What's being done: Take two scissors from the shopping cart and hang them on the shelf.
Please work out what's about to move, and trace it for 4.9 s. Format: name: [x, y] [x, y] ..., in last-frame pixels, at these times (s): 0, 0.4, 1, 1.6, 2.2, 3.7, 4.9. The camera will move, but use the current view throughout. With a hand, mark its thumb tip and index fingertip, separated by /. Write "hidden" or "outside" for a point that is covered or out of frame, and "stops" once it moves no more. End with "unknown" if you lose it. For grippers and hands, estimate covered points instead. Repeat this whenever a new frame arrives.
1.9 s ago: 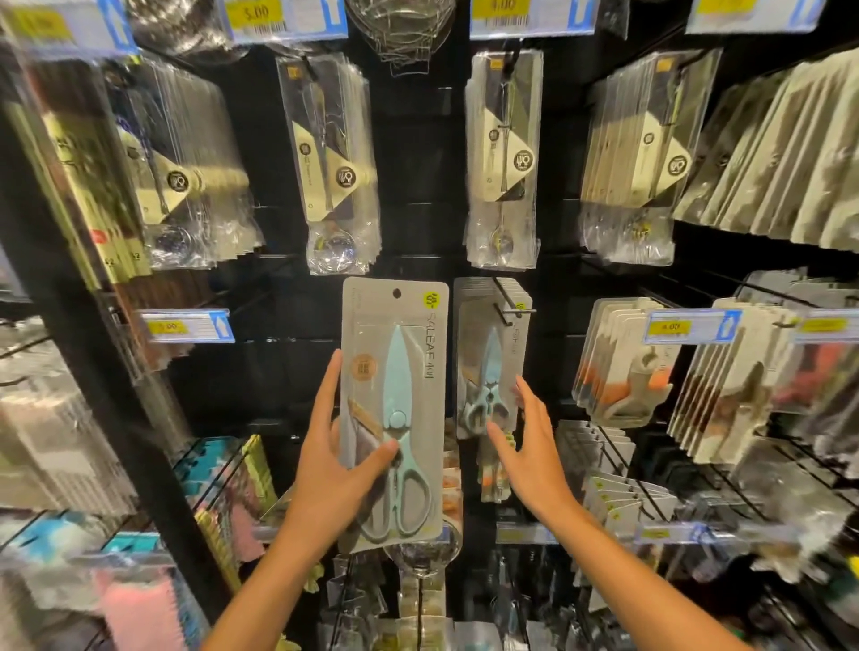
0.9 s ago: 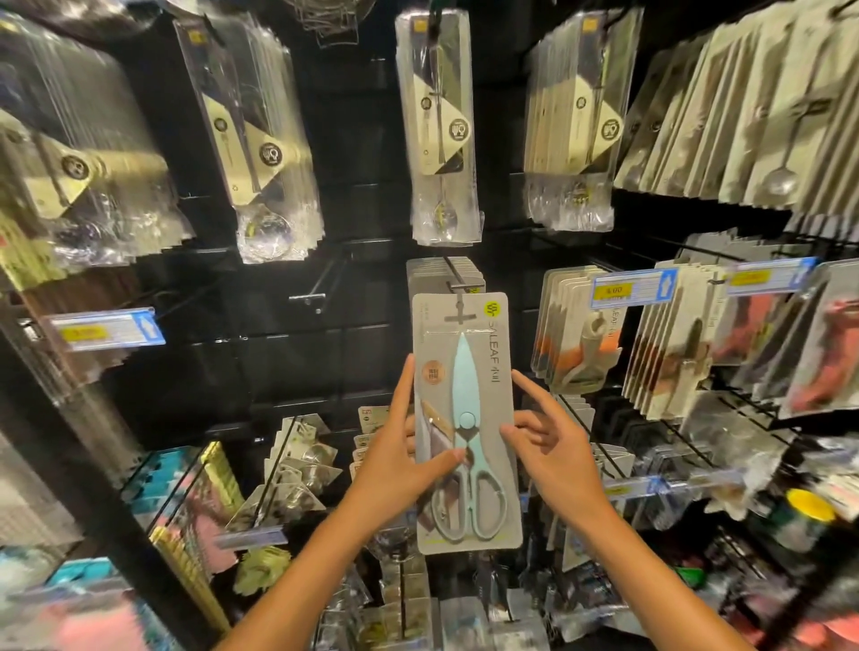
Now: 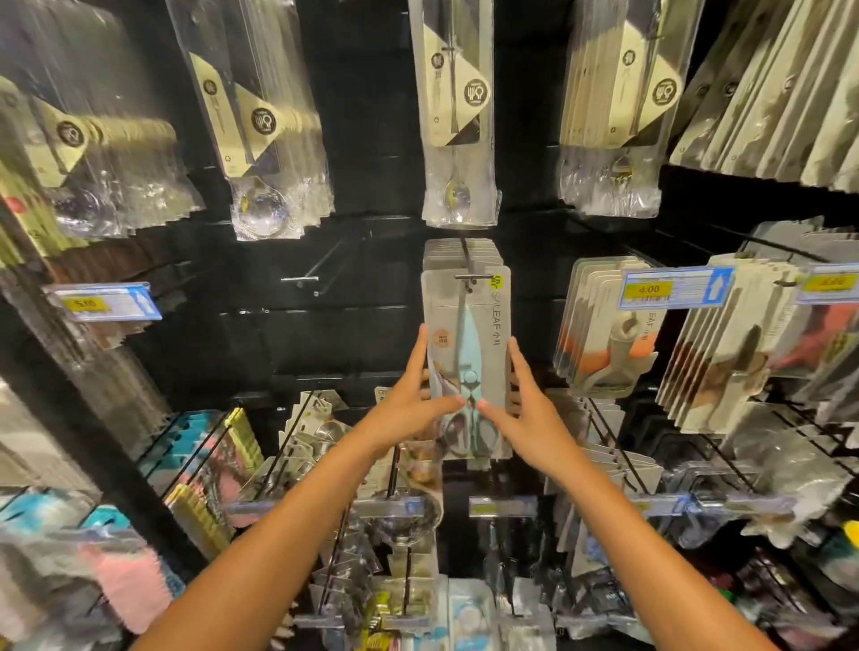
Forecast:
packaged mint-green scissors: [467, 361] [467, 334] stops
left hand: [464, 401]/[425, 322] [423, 438]/[399, 372] outside unknown
right hand: [475, 399]/[513, 331] [478, 432]/[488, 391] outside outside outside outside outside

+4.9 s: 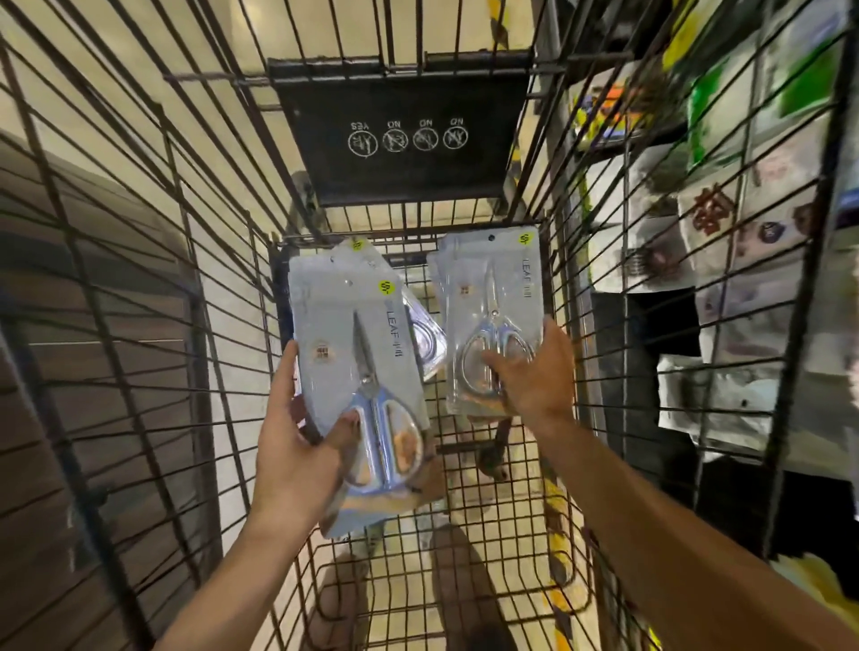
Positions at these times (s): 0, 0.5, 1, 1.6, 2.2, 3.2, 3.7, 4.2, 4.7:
packaged blue-handled scissors: [365, 389] [350, 403] outside hidden hidden hidden hidden hidden hidden
packaged blue-handled scissors: [494, 319] [489, 340] hidden hidden hidden hidden hidden hidden hidden
right hand: [479, 355]/[530, 319] [489, 363]/[540, 317] outside/[705, 554] unknown

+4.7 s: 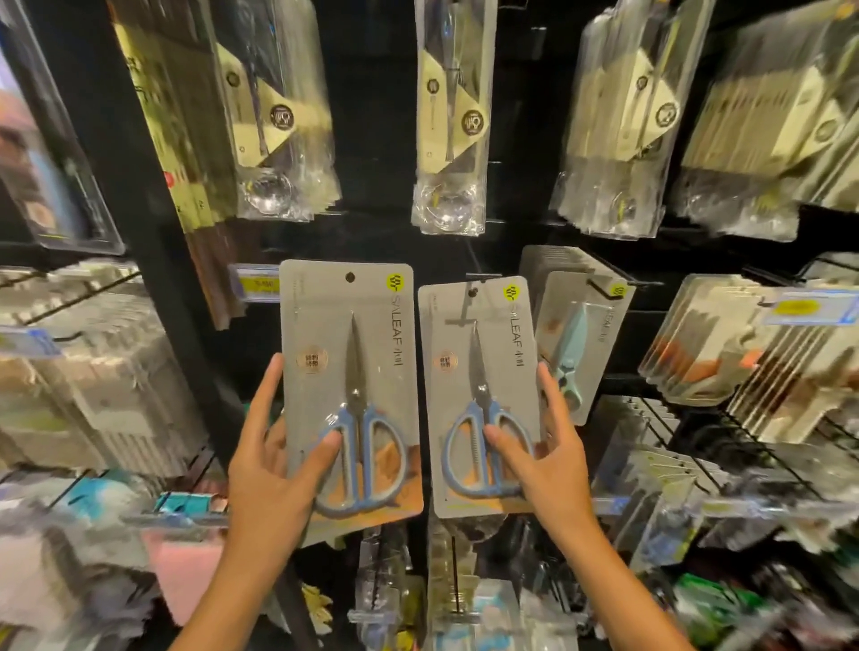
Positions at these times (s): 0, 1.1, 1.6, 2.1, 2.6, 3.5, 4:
packaged blue-handled scissors: [353, 397] [347, 346] [355, 376] [419, 415] [470, 402] [471, 391] [462, 323]
packaged blue-handled scissors: [481, 395] [459, 322] [420, 289] stops
left hand: [338, 437]/[279, 357] [336, 385]/[276, 310] [345, 421]/[285, 342] [406, 455]/[358, 359] [451, 434]/[411, 339] [453, 418]/[414, 333] [459, 357]/[419, 297]
right hand: [492, 429]/[544, 363] [460, 349]/[503, 303] [417, 403]/[437, 338] [447, 456]/[481, 375] [497, 439]/[534, 367] [498, 428]/[526, 360] [453, 363]/[501, 308]

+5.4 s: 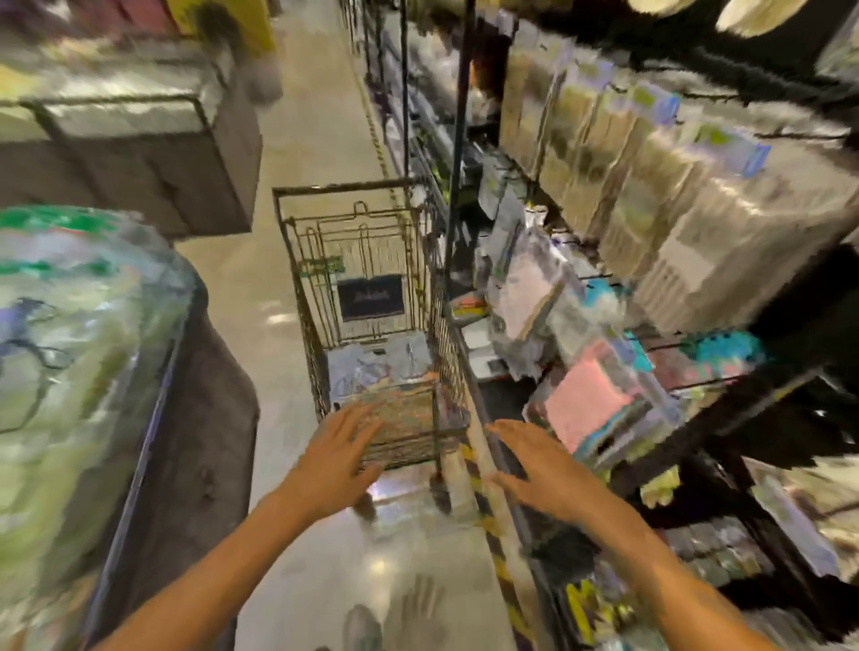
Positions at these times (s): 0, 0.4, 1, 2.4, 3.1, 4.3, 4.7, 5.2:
packaged blue-handled scissors: [409, 360] [409, 360] [409, 360] [407, 355] [397, 352] [357, 357] [356, 327] [334, 251]
packaged blue-handled scissors: hidden hidden hidden hidden [399, 320] [407, 355] [401, 335] [398, 288]
left hand: [384, 456]/[375, 430] [298, 413]/[304, 380] [342, 349]/[340, 344] [369, 367]/[365, 369] [372, 360]/[367, 351] [355, 363]/[343, 349] [352, 338]/[343, 312] [323, 262]/[316, 226]
right hand: [484, 468]/[484, 418] [399, 422]/[404, 387] [402, 354]/[407, 337] [404, 361]/[423, 352] [401, 355]/[410, 348] [401, 369]/[425, 353] [400, 339]/[417, 342] [394, 305]/[424, 280]

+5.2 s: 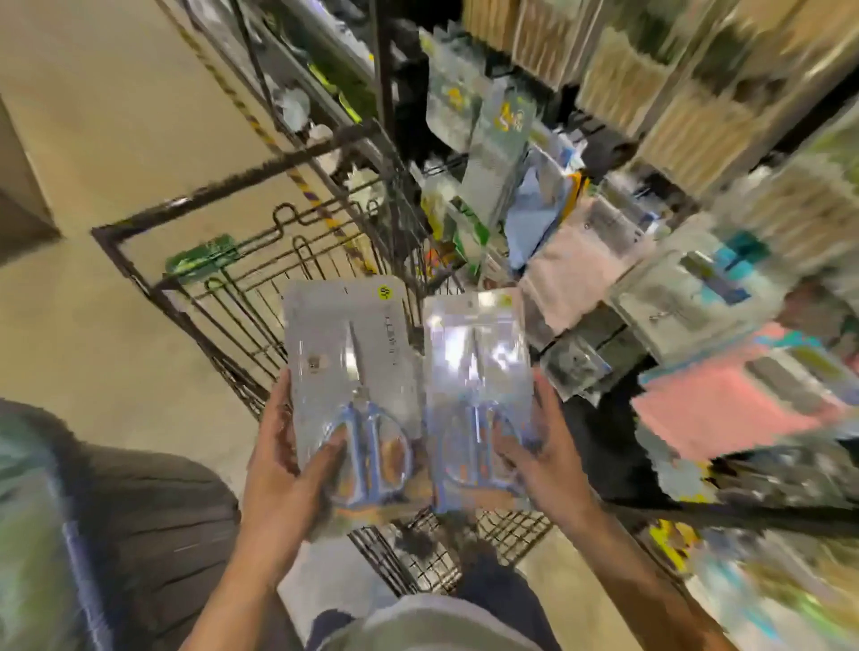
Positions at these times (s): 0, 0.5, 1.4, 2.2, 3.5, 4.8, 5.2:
packaged blue-handled scissors: [353, 400] [438, 516] hidden hidden hidden hidden hidden
packaged blue-handled scissors: [479, 399] [699, 632] hidden hidden hidden hidden hidden
left hand: [344, 435]/[290, 365] [413, 563]/[362, 443] unknown
right hand: [496, 442]/[526, 375] outside/[812, 610] unknown

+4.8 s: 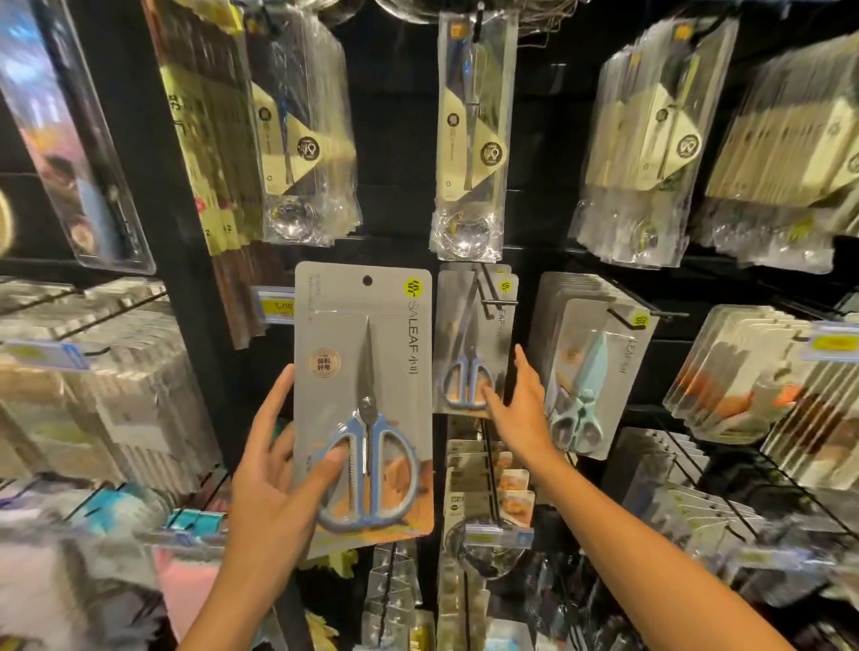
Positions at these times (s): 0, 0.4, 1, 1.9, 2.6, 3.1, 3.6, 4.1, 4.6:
packaged blue-handled scissors: [364, 403] [393, 432] [481, 429] [483, 394] [479, 344] [473, 339] [473, 339] hidden hidden
packaged blue-handled scissors: [475, 344] [493, 304] [493, 304] [493, 304] hidden hidden hidden hidden hidden
left hand: [344, 452]/[294, 370] [370, 481]/[323, 400] [453, 481]/[418, 392] [469, 443]/[434, 366] [461, 389]/[435, 334] [391, 511]/[397, 449] outside outside outside
right hand: [486, 382]/[518, 347] [463, 436]/[473, 377] [536, 435]/[546, 378] [513, 422]/[537, 360] [487, 396]/[525, 342] [462, 501]/[450, 449] outside/[268, 619] outside outside

